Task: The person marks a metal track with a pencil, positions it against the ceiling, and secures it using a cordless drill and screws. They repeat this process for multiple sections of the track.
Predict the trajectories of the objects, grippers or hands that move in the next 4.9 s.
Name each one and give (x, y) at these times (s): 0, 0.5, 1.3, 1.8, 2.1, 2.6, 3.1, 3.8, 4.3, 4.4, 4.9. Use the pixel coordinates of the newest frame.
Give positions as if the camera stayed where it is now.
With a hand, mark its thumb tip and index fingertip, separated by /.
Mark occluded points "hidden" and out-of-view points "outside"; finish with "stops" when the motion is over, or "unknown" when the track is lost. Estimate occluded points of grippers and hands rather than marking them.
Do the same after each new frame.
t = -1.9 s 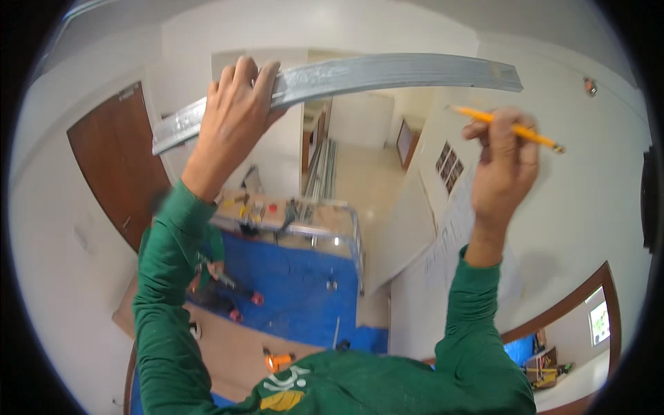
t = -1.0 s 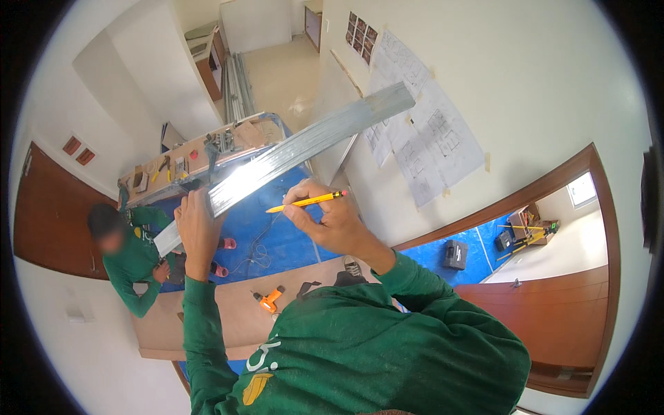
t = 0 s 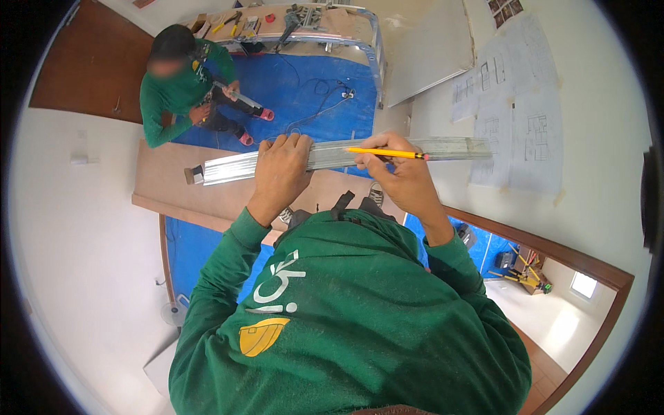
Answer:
long metal track: (337, 155) (334, 154) (329, 152) (326, 159) (325, 159) (325, 164) (331, 171) (356, 201) (348, 215) (353, 211) (271, 190)
yellow pencil: (387, 153) (375, 139) (371, 139) (364, 146) (360, 150) (358, 152) (362, 150) (307, 167) (281, 201) (283, 211) (406, 180)
left hand: (309, 164)/(307, 145) (309, 160)/(313, 144) (307, 159)/(313, 140) (302, 161)/(307, 145) (303, 163)/(305, 148) (301, 168)/(303, 152) (308, 173)/(307, 157) (322, 150)/(320, 136) (405, 182)/(396, 181) (410, 187)/(401, 187) (329, 195)/(328, 172)
right hand: (367, 157)/(364, 148) (356, 145)/(355, 144) (353, 146)/(353, 145) (346, 156)/(348, 153) (343, 158)/(344, 156) (341, 163)/(342, 163) (345, 159)/(344, 157) (322, 184)/(326, 173) (305, 207)/(304, 196) (304, 211)/(302, 200) (394, 182)/(388, 186)

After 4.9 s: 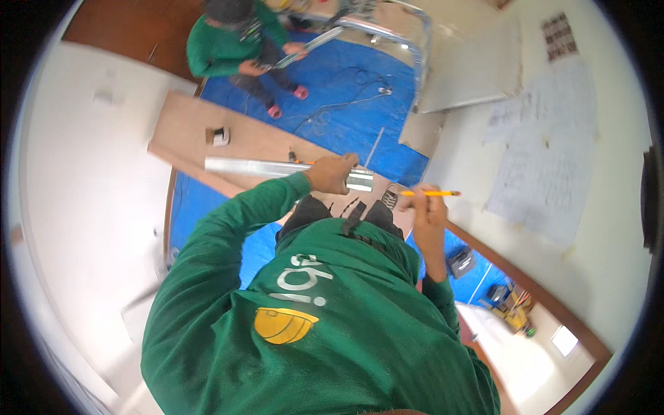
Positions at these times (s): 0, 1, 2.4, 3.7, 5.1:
long metal track: (290, 171) (254, 162) (244, 166) stops
yellow pencil: (428, 193) (382, 233) hidden hidden hidden
left hand: (347, 188)/(351, 165) (274, 148)/(265, 141) (330, 191)/(330, 191) (242, 400)/(261, 369) (327, 188)/(323, 188)
right hand: (417, 192)/(410, 195) (379, 232)/(378, 232) (444, 224)/(444, 226) (418, 195)/(417, 196) (414, 191)/(412, 192)

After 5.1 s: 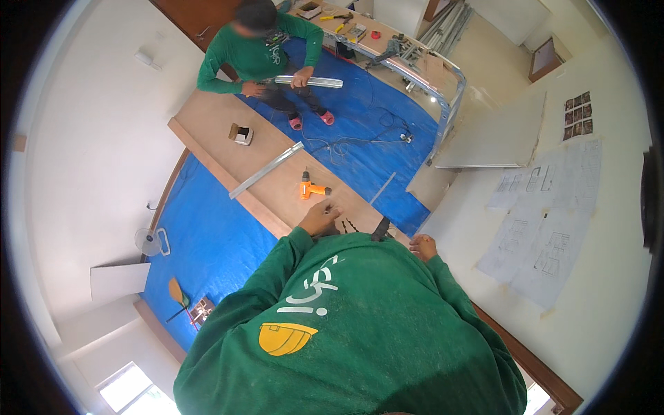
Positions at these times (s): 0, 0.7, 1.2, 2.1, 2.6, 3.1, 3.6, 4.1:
left hand: (341, 211)/(336, 210) (314, 229)/(309, 230) (317, 213)/(313, 215) (308, 219)/(304, 220) (314, 223)/(309, 224) (319, 227)/(315, 228) stops
right hand: (415, 236)/(413, 237) (405, 266)/(404, 265) (402, 270)/(401, 269) (396, 269)/(394, 269) (401, 266)/(397, 266) (410, 252)/(408, 252) (405, 258)/(404, 256) (409, 252)/(407, 253)

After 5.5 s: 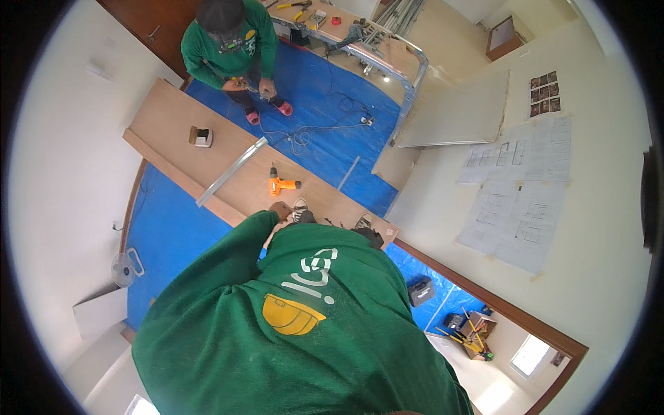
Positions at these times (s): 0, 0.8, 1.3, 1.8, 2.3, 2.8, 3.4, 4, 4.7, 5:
short metal track: (266, 89) (266, 89) (307, 123) (419, 163) (580, 200) hidden hidden hidden hidden hidden
yellow pencil: hidden hidden hidden (450, 178) (486, 185) (586, 337) (589, 377) (584, 379) stops
left hand: (294, 210)/(290, 212) (296, 123)/(292, 133) (265, 104)/(273, 102) (360, 104)/(384, 76) (502, 149)/(499, 132) unknown
right hand: (398, 257)/(396, 259) (409, 252)/(408, 254) (410, 269)/(407, 269) (426, 178)/(437, 160) (479, 171)/(485, 164) (597, 321)/(601, 325) unknown

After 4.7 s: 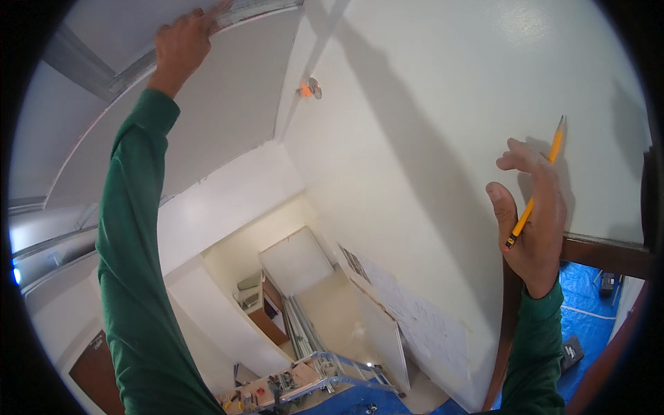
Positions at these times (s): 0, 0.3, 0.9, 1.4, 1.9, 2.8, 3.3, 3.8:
short metal track: (202, 26) (201, 35) (203, 33) (199, 36) (197, 34) (156, 64) (149, 65) (142, 65)
yellow pencil: (536, 187) (538, 180) (277, 2) (232, 9) (206, 17) hidden hidden hidden
left hand: (209, 23)/outside (195, 33)/(203, 9) (191, 41)/(185, 27) (179, 41)/(176, 33) (180, 40)/(175, 20) (129, 82)/(120, 65) (126, 88)/(119, 70) (123, 90)/(118, 74)
right hand: (489, 188)/(511, 144) (497, 176)/(510, 143) outside outside (169, 7)/(179, 10) outside/(138, 15) (122, 5)/(130, 23) (114, 43)/(121, 32)

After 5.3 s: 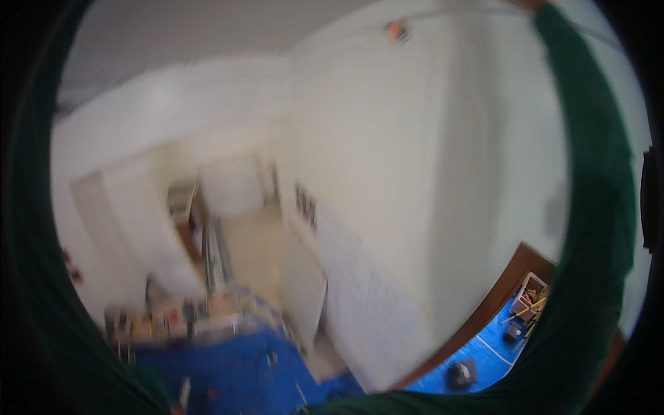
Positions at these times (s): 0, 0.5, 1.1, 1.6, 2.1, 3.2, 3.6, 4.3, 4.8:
orange cordless drill: hidden outside outside outside outside (305, 410) (307, 405) (290, 396) (353, 341)
small dark screw: hidden hidden hidden outside outside outside hidden hidden (257, 303)

